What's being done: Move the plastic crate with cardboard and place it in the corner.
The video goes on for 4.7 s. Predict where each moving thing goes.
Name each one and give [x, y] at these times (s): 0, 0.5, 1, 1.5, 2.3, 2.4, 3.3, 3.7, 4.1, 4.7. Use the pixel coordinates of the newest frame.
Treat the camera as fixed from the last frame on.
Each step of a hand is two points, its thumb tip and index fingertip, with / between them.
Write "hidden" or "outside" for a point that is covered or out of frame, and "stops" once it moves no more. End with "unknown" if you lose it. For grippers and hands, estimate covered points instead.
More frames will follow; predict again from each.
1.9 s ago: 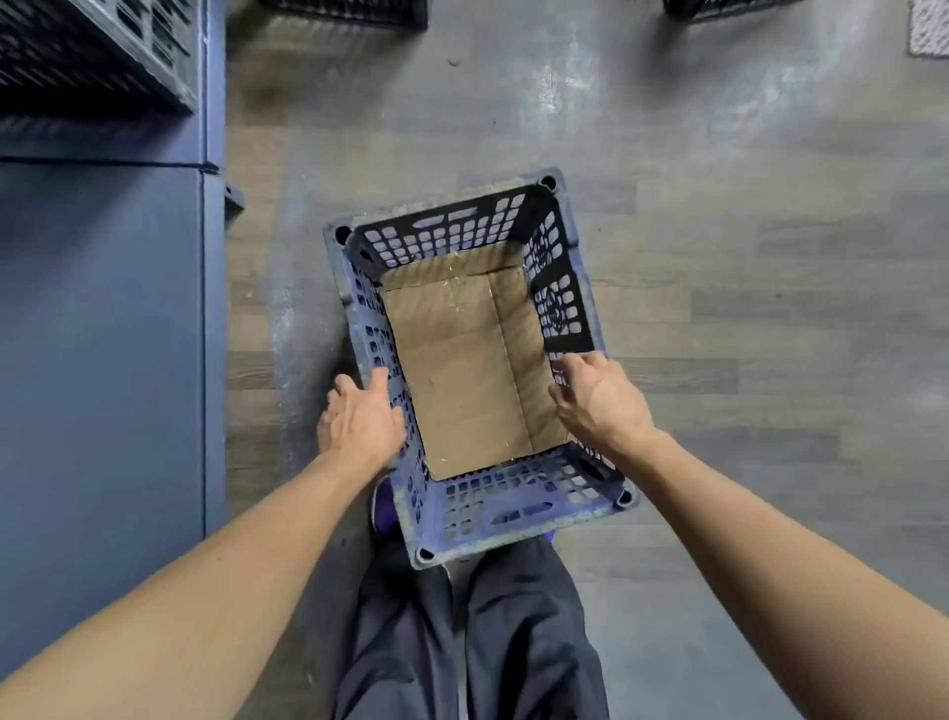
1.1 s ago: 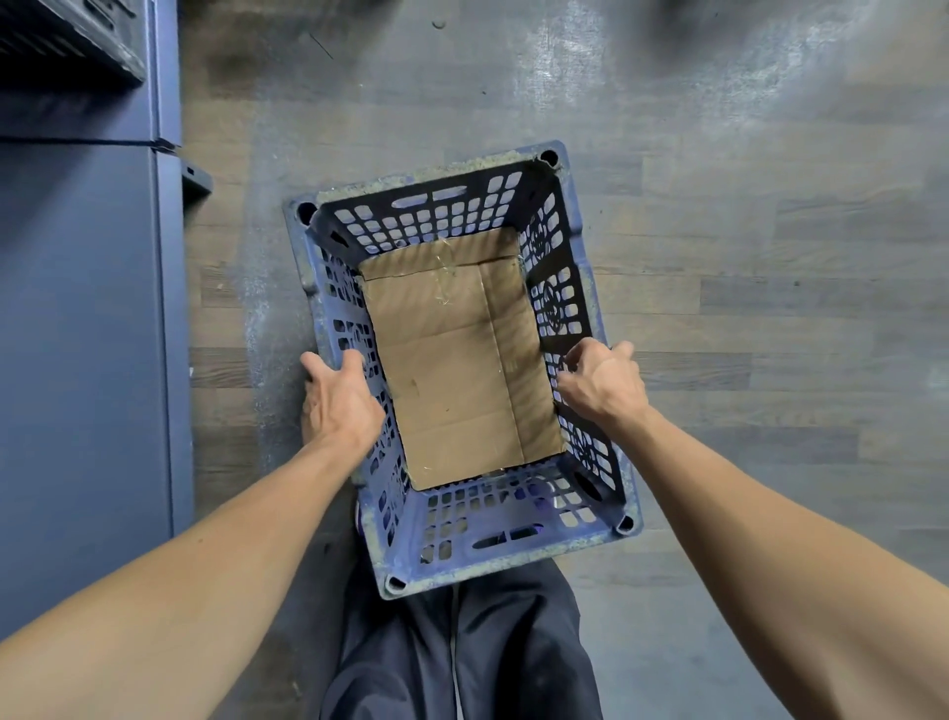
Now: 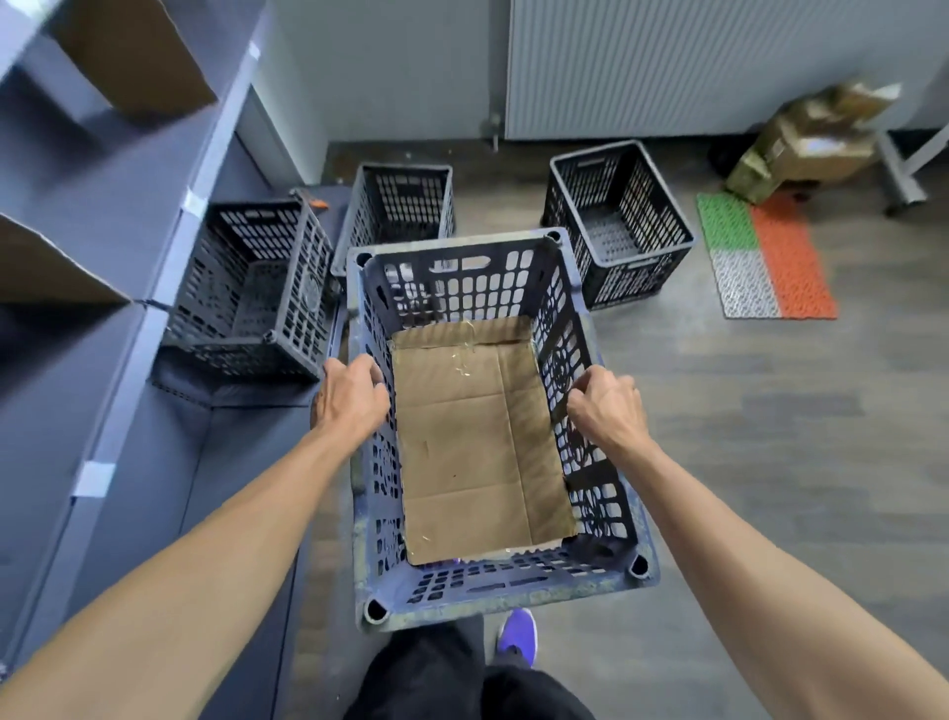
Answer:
blue plastic crate with cardboard: [480, 434] [437, 332] [484, 227] [522, 150] [457, 31] [457, 24] outside outside outside outside
left hand: [374, 384]/[375, 383] [337, 279]/[339, 282] [370, 170]/[375, 170] [401, 99]/[405, 102] [375, 10]/[377, 10] [376, 1]/[378, 0] outside outside outside outside
right hand: [585, 394]/[576, 393] [552, 281]/[555, 288] [590, 166]/[593, 181] [610, 86]/[606, 106] outside/[544, 15] outside/[541, 5] outside outside outside outside

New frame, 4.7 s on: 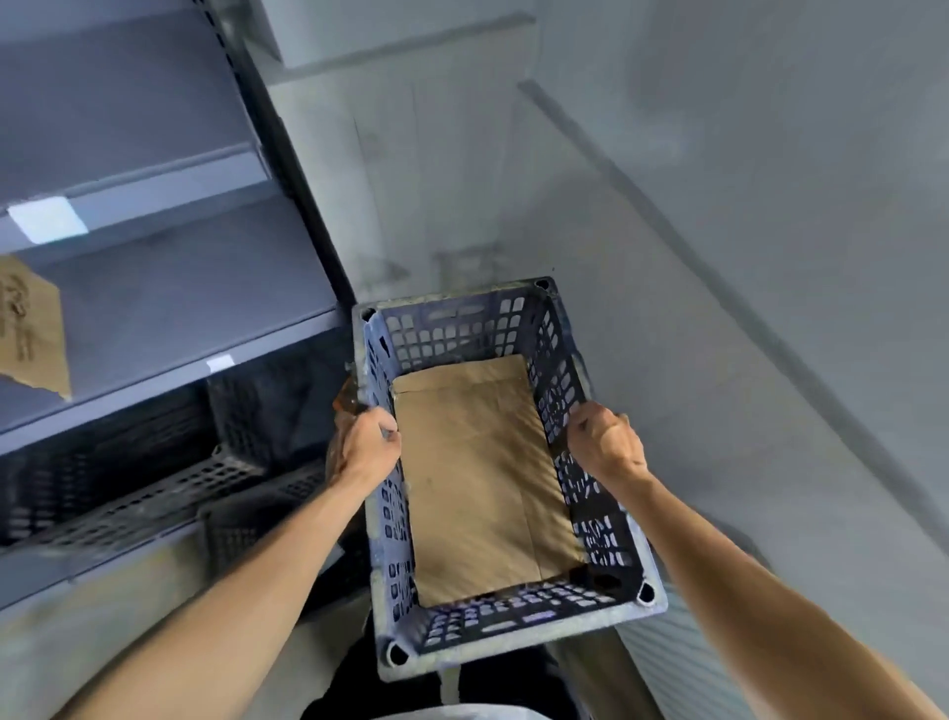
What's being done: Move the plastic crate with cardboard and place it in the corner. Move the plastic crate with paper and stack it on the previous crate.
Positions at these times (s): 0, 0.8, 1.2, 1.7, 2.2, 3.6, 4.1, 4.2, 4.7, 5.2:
blue plastic crate with cardboard: [486, 472] [498, 450] [492, 456] [487, 451] [488, 448] [512, 436] stops
grey plastic crate with paper: [259, 534] [259, 534] [259, 534] [259, 534] [259, 534] [259, 534] [259, 534] [259, 534] [325, 530] [323, 518]
left hand: [392, 430]/[398, 429] [445, 444]/[446, 440] [448, 459]/[445, 454] [457, 453]/[451, 451] [464, 451]/[456, 452] [391, 536]/[391, 523] [294, 571]/[291, 559] [286, 586]/[282, 574] [316, 615]/[318, 597] [308, 597]/[309, 593]
right hand: [583, 421]/[571, 418] [564, 411]/[559, 411] [543, 424]/[541, 423] [532, 429]/[532, 427] [534, 429]/[533, 430] [421, 525]/[423, 519] [355, 553]/[357, 545] [354, 559]/[357, 550] [348, 604]/[344, 589] [354, 583]/[348, 570]

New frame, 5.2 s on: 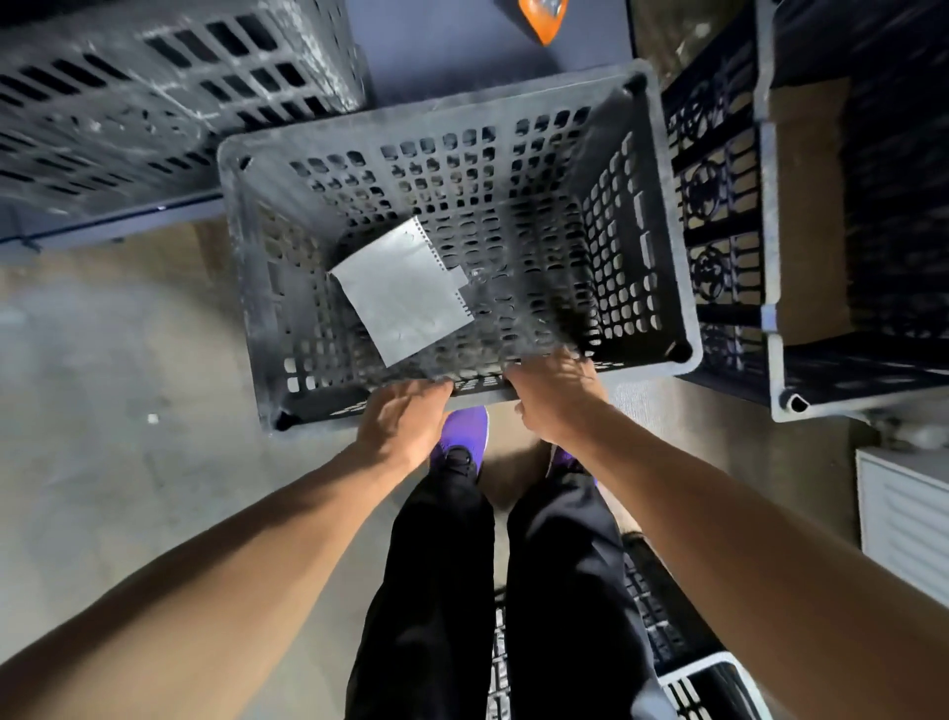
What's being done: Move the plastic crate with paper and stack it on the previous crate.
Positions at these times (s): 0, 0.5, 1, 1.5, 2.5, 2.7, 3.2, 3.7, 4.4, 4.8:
grey plastic crate with paper: [460, 260] [501, 296] [533, 296] [668, 348] outside outside outside outside outside outside
left hand: [447, 400]/[444, 389] [459, 403]/[469, 392] [423, 491]/[497, 434] [677, 646]/[668, 564] unknown
right hand: [534, 399]/[517, 369] [595, 393]/[537, 358] [691, 502]/[587, 407] outside/[840, 522] unknown

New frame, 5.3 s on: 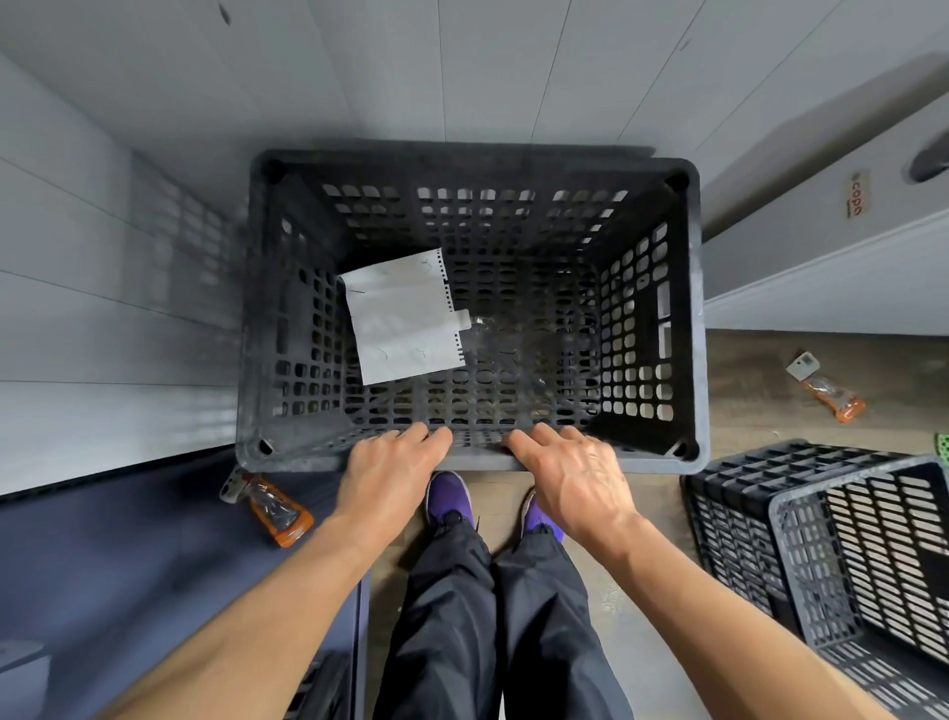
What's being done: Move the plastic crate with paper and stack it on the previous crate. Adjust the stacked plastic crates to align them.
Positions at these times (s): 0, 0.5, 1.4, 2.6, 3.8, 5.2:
grey plastic crate with paper: [474, 312] [478, 311] [485, 359] [474, 385] [466, 368] [476, 386]
left hand: [395, 487]/[423, 457] [418, 462]/[438, 420] [473, 515]/[457, 483] [493, 459]/[472, 458] [423, 423]/[398, 412] [425, 430]/[395, 418]
right hand: [553, 461]/[519, 442] [541, 457]/[518, 437] [530, 526]/[523, 499] [597, 444]/[610, 452] [584, 446]/[596, 434] [585, 446]/[603, 419]

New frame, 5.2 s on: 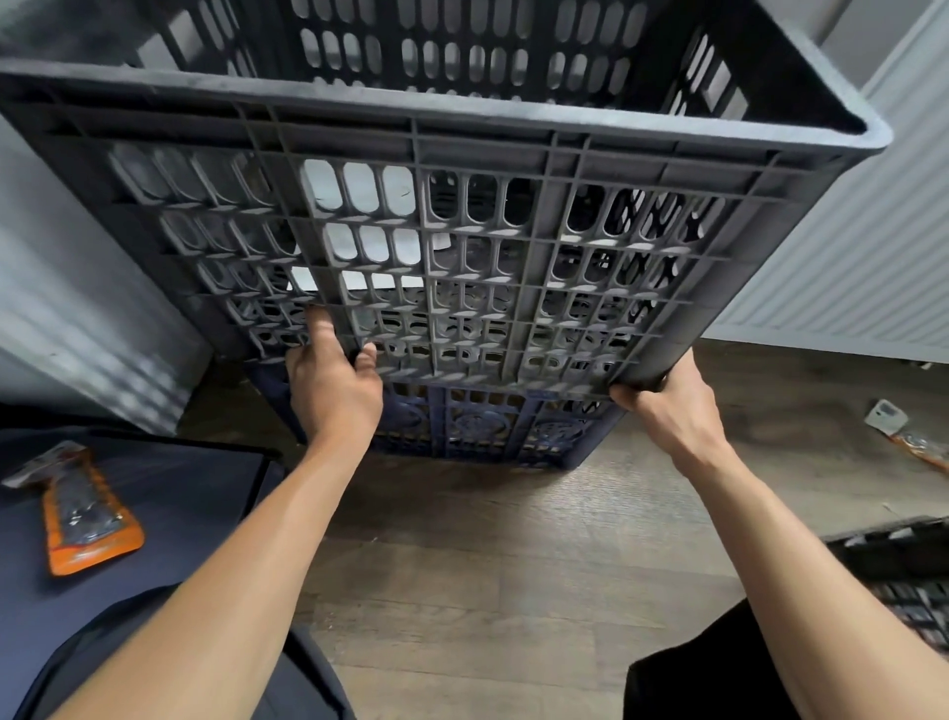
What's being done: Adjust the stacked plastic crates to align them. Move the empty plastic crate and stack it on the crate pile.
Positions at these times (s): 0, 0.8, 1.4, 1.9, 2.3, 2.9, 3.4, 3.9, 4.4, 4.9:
blue plastic crate with cardboard: [452, 423] [452, 423] [409, 417] [410, 418] [406, 417] [438, 410] [438, 409] [463, 389] stops
grey plastic crate with paper: [445, 200] [428, 190] [439, 200] [442, 214] [451, 213] [464, 201] [491, 314] stops
left hand: [364, 342]/[321, 316] [387, 354]/[312, 313] [490, 380]/[488, 390] [514, 380]/[516, 405] [519, 380]/[525, 392] [544, 366]/[542, 388] [556, 403]/[548, 402] [508, 512]/[495, 491] outside outside
right hand: [617, 394]/[641, 349] [610, 400]/[649, 370] [584, 448]/[599, 450] [554, 438]/[565, 436] [580, 414]/[576, 424] [567, 428]/[568, 444] [568, 428]/[560, 434] [551, 487]/[554, 468] outside outside

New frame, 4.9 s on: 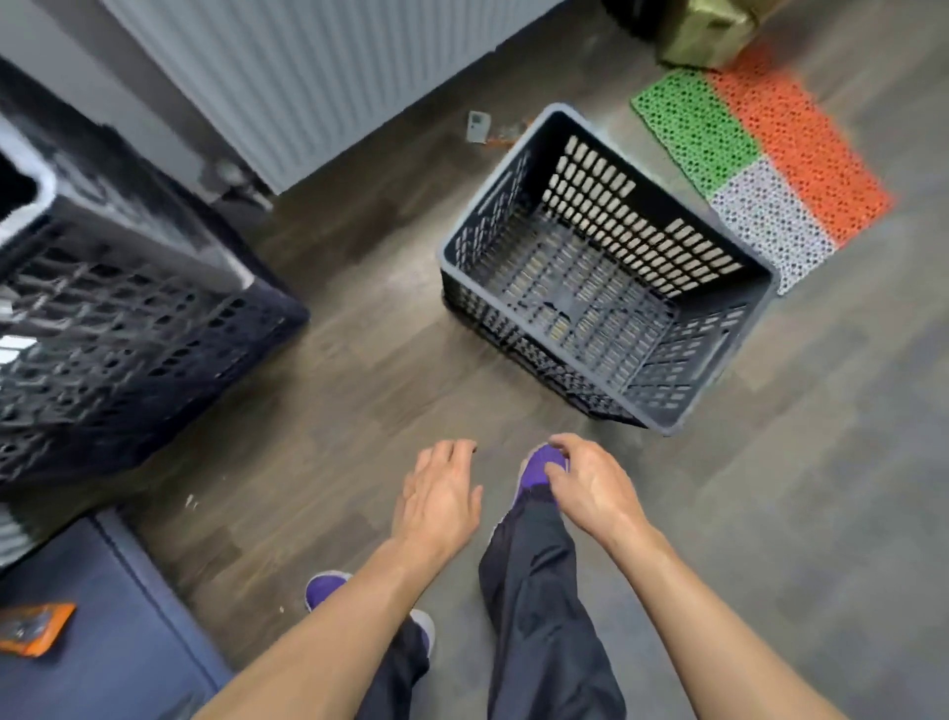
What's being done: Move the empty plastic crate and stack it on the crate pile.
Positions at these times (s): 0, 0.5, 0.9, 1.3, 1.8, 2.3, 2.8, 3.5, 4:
empty black plastic crate: [601, 275] [601, 275] [601, 275] [588, 284] [598, 279] [585, 294] [547, 365] [443, 361] [190, 347]
left hand: [480, 481]/[472, 442] [562, 378]/[560, 347] [533, 341]/[539, 315] [518, 335]/[527, 328] [529, 308]/[531, 316] [584, 310]/[571, 305] [554, 378]/[541, 369] [411, 498]/[339, 465] unknown
right hand: [553, 467]/[552, 441] [647, 407]/[641, 388] [611, 376]/[623, 360] [573, 374]/[576, 357] [586, 365]/[584, 352] [655, 355]/[658, 341] [648, 419]/[662, 401] [678, 413]/[665, 408] unknown

